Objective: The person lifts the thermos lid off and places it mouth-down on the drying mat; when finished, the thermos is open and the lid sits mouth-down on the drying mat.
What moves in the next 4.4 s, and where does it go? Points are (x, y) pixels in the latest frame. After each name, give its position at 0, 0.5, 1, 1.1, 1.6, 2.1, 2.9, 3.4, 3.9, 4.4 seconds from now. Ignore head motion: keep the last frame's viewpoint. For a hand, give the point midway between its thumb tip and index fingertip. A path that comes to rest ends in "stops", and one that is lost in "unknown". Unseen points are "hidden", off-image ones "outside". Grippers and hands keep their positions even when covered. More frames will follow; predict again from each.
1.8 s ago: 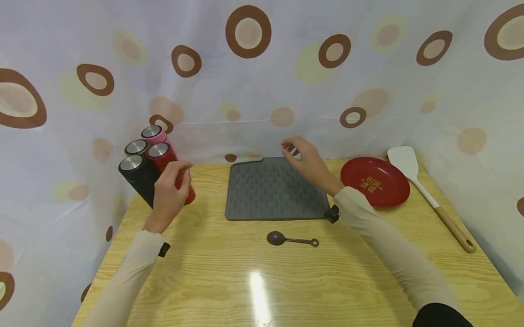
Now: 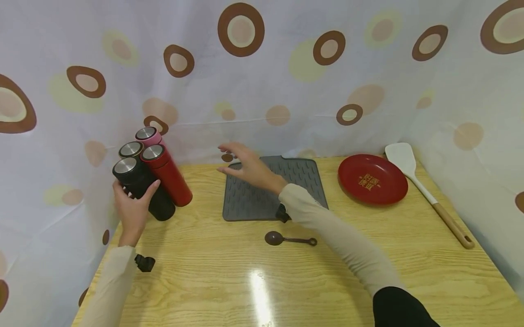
black thermos body: (151, 193) (153, 199) (166, 201) (170, 198) (189, 192) (192, 192) (201, 189) (209, 189) (207, 188) (211, 189)
black thermos lid: (127, 169) (141, 173) (166, 175) (173, 175) (212, 170) (232, 172) (243, 172) (249, 173) stops
left hand: (153, 175) (163, 180) (180, 183) (186, 183) (211, 182) (224, 180) (235, 181) (241, 180) stops
right hand: (226, 159) (213, 164) (204, 167) (204, 167) (211, 167) (227, 170) (242, 160) (245, 169) stops

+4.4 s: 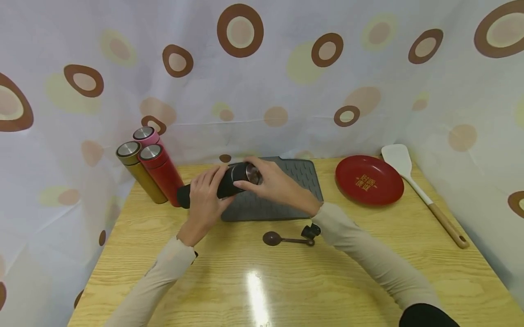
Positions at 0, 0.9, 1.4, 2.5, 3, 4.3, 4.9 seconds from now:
black thermos body: (210, 189) (217, 184) (207, 173) (200, 169) (197, 158) (192, 154) (193, 152)
black thermos lid: (247, 174) (269, 160) (296, 151) (299, 168) stops
left hand: (240, 179) (233, 177) (221, 164) (211, 155) (203, 144) (196, 141) (194, 131)
right hand: (245, 173) (269, 165) (294, 151) (300, 168) stops

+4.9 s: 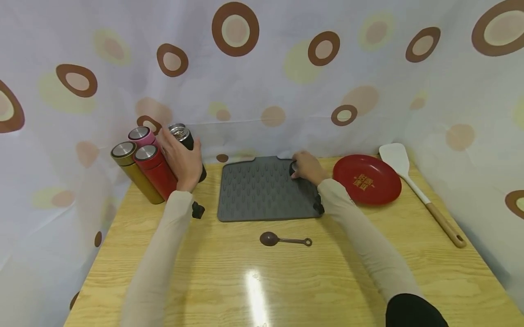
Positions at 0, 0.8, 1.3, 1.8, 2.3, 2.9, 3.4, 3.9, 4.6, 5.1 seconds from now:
red thermos body: (163, 178) (163, 178) (163, 178) (166, 181) (169, 178) (171, 182) (178, 178) (186, 182) (206, 185) (208, 186)
red thermos lid: (147, 155) (147, 155) (147, 155) (148, 155) (152, 155) (168, 160) (184, 162) (200, 170) (249, 183) (253, 188)
left hand: (190, 131) (171, 151) (158, 160) (162, 159) (166, 158) (180, 166) (194, 168) (208, 174) (244, 185) (247, 185)
right hand: (297, 168) (297, 167) (296, 166) (296, 167) (296, 167) (295, 169) (294, 168) (275, 167) (249, 180) (251, 188)

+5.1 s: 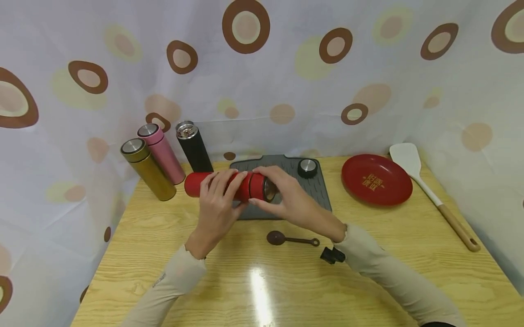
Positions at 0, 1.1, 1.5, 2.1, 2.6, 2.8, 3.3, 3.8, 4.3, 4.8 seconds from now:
red thermos body: (219, 185) (220, 186) (222, 187) (224, 190) (224, 191) (225, 191) (229, 188) (215, 178) (200, 175) (192, 173)
red thermos lid: (262, 187) (263, 182) (263, 185) (266, 185) (263, 187) (265, 186) (267, 183) (305, 165) (316, 173) (311, 187)
left hand: (255, 184) (258, 183) (258, 186) (260, 187) (257, 187) (258, 187) (260, 184) (229, 174) (214, 164) (200, 157)
right hand: (259, 187) (269, 180) (271, 192) (271, 171) (269, 195) (271, 195) (274, 192) (303, 168) (316, 174) (311, 187)

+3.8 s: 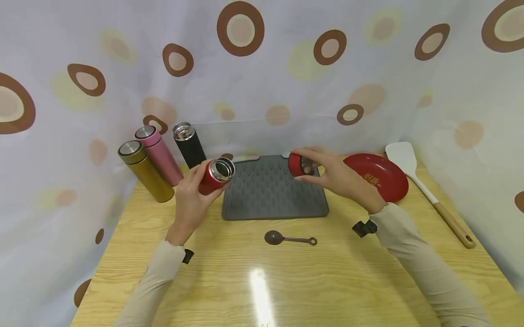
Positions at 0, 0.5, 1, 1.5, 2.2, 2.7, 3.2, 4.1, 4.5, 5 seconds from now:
red thermos body: (212, 178) (198, 176) (189, 174) (183, 172) stops
red thermos lid: (300, 164) (313, 172) (308, 187) (306, 186) stops
left hand: (226, 175) (211, 165) (197, 158) (190, 156) (183, 158) (184, 158) (182, 157) (149, 152) (148, 153) (153, 157)
right hand: (299, 167) (312, 174) (308, 186) (308, 186) (307, 185) (304, 188) stops

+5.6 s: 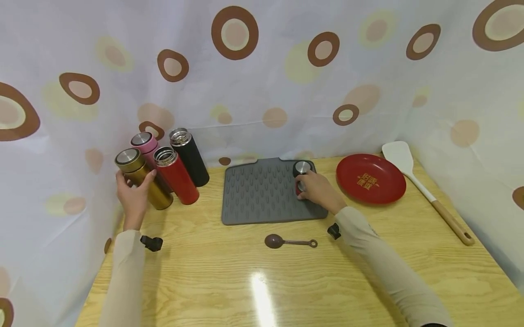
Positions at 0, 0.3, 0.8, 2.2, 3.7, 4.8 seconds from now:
gold thermos body: (148, 183) (144, 189) (147, 190) (209, 206) (228, 206) (226, 204)
gold thermos lid: (129, 160) (125, 166) (128, 162) (246, 194) (275, 200) (270, 197)
left hand: (154, 167) (152, 170) (154, 169) (242, 199) (258, 204) (255, 201)
right hand: (302, 189) (302, 189) (302, 189) (273, 179) (276, 198) (274, 196)

